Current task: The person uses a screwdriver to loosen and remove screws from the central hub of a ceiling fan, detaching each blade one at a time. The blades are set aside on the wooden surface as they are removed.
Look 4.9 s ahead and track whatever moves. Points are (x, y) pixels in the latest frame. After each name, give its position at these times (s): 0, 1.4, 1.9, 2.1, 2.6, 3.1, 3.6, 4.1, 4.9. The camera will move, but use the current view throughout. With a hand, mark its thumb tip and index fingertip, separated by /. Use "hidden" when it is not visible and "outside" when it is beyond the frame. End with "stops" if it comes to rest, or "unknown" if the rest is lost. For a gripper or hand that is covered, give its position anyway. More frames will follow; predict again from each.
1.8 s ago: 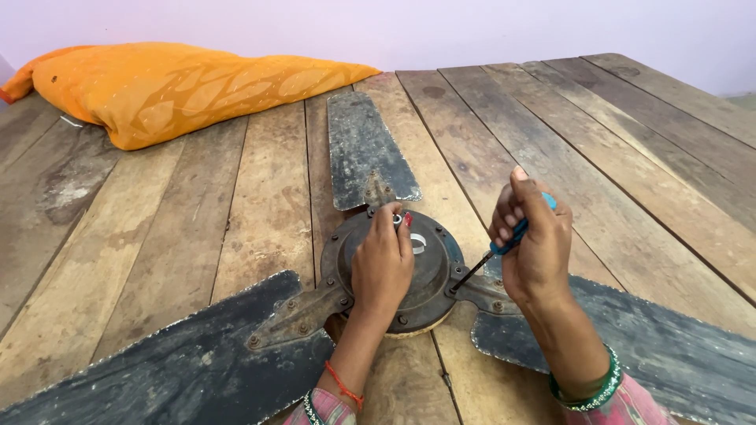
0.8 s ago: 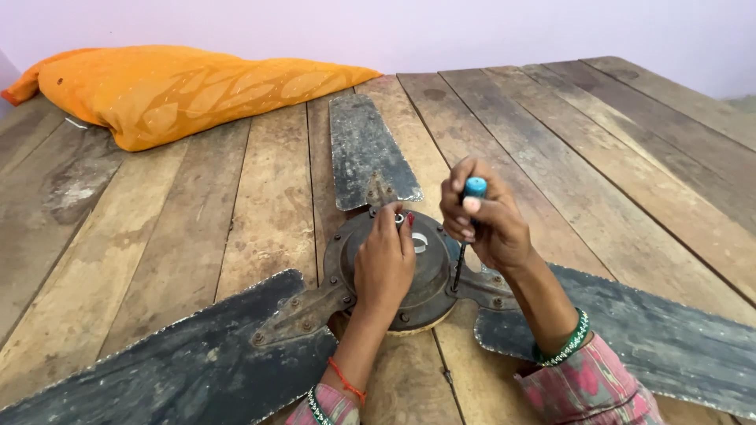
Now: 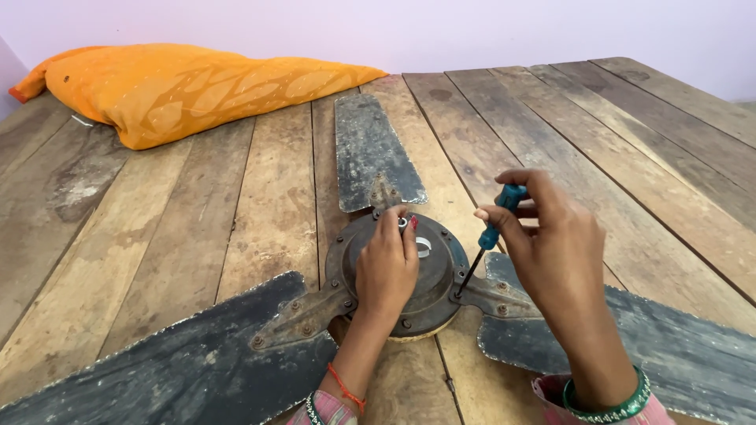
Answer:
teal-handled screwdriver: (489, 236) (478, 232) (475, 233) stops
right hand: (478, 210)/(505, 179) (476, 205)/(477, 181) (474, 214)/(482, 186) (465, 214)/(479, 190) (470, 216)/(475, 189) stops

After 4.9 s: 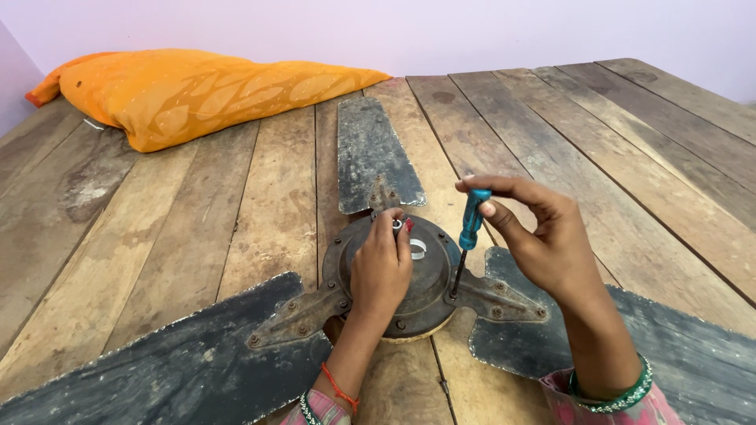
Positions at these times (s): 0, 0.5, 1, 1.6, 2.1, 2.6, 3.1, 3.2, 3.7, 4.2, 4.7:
teal-handled screwdriver: (468, 238) (465, 234) (462, 229) (481, 270) (474, 294) (472, 295) (472, 292) (470, 294) (479, 295) (470, 302) (485, 295)
right hand: (475, 210)/(468, 187) (475, 202)/(466, 177) (459, 212)/(464, 164) (445, 281)/(460, 269) (465, 298)/(454, 281) (465, 296)/(455, 282) (459, 298)/(457, 282) (467, 296)/(456, 282) (468, 303)/(453, 279) (473, 294)/(452, 287) (467, 301)/(462, 279)

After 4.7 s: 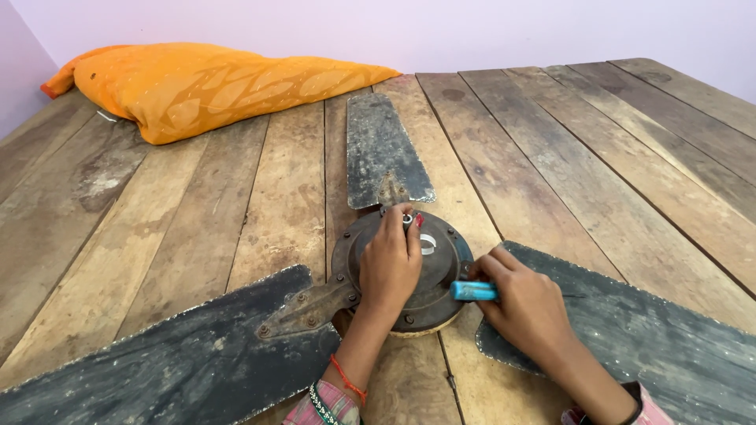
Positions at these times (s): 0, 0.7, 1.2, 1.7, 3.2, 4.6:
teal-handled screwdriver: (495, 292) (492, 304) (483, 304) (494, 299) (471, 368) (590, 373)
dark worn fan blade: (638, 336) (638, 336) (638, 336) (638, 336) (638, 336) (653, 316)
right hand: (477, 297)/(472, 276) (491, 309)/(451, 293) (470, 297)/(466, 284) (490, 302)/(454, 286) (467, 360)/(458, 364) (559, 367)/(533, 332)

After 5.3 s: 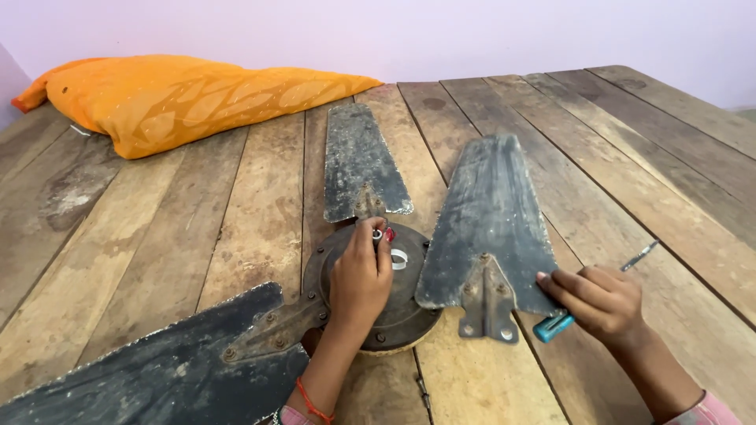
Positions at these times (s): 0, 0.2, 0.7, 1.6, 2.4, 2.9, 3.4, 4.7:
teal-handled screwdriver: (579, 307) (591, 303) (604, 285) (543, 254) (559, 236) (556, 257) (554, 270) (590, 257)
ceiling fan with round motor hub: (374, 287) (374, 287) (377, 286) (373, 285) (376, 285) (373, 286) (375, 291) (381, 306)
dark worn fan blade: (489, 230) (494, 231) (494, 227) (485, 231) (493, 231) (486, 259) (482, 276) (482, 276)
left hand: (384, 237)/(379, 224) (385, 237)/(380, 224) (387, 235)/(382, 223) (384, 236)/(379, 224) (385, 236)/(380, 223) (408, 239)/(382, 220) (387, 237)/(381, 244) (389, 286)/(374, 276)
right hand: (545, 287)/(543, 273) (557, 287)/(555, 275) (570, 286)/(564, 262) (511, 277)/(526, 242) (528, 229)/(536, 226) (529, 262)/(540, 262) (521, 266)/(541, 263) (571, 245)/(574, 239)

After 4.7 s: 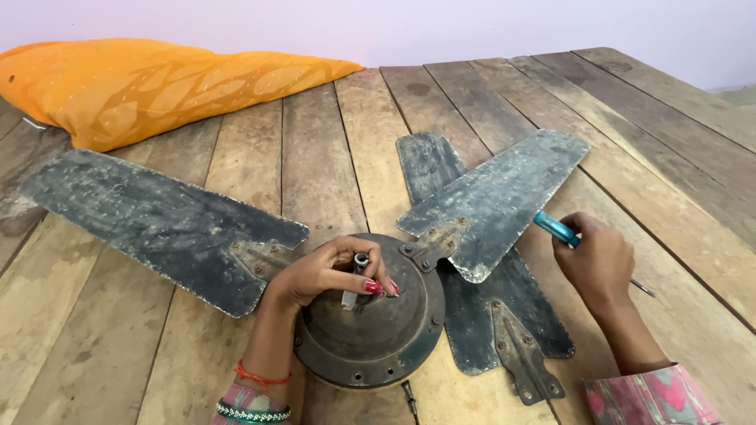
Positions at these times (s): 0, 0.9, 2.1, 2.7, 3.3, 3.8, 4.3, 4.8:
teal-handled screwdriver: (579, 243) (485, 198) (460, 198) (440, 202) (443, 202) (431, 208) (444, 205) (450, 203)
left hand: (376, 291)/(360, 281) (393, 281)/(384, 266) (390, 269)/(381, 275) (389, 268)/(380, 275) (381, 256)/(376, 270) stops
right hand: (559, 232)/(562, 225) (487, 171)/(474, 178) (447, 185)/(469, 165) (419, 190)/(446, 171) (432, 197)/(449, 149) (425, 203)/(425, 153) (436, 183)/(450, 154) (448, 180)/(463, 150)

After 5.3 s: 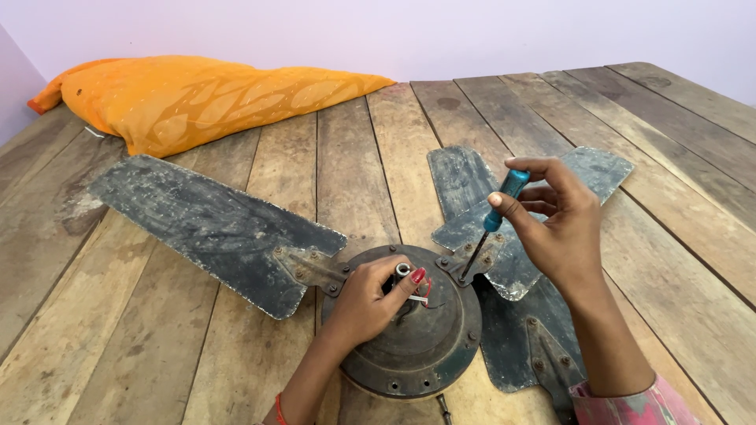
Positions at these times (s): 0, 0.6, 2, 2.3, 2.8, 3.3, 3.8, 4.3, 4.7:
right hand: (492, 197)/(508, 169) (494, 201)/(496, 169) (490, 195)/(507, 182) (483, 198)/(502, 179) (496, 192)/(511, 182) (495, 193)/(503, 178) (493, 198)/(509, 180) (484, 205)/(497, 182) (481, 201)/(495, 172)

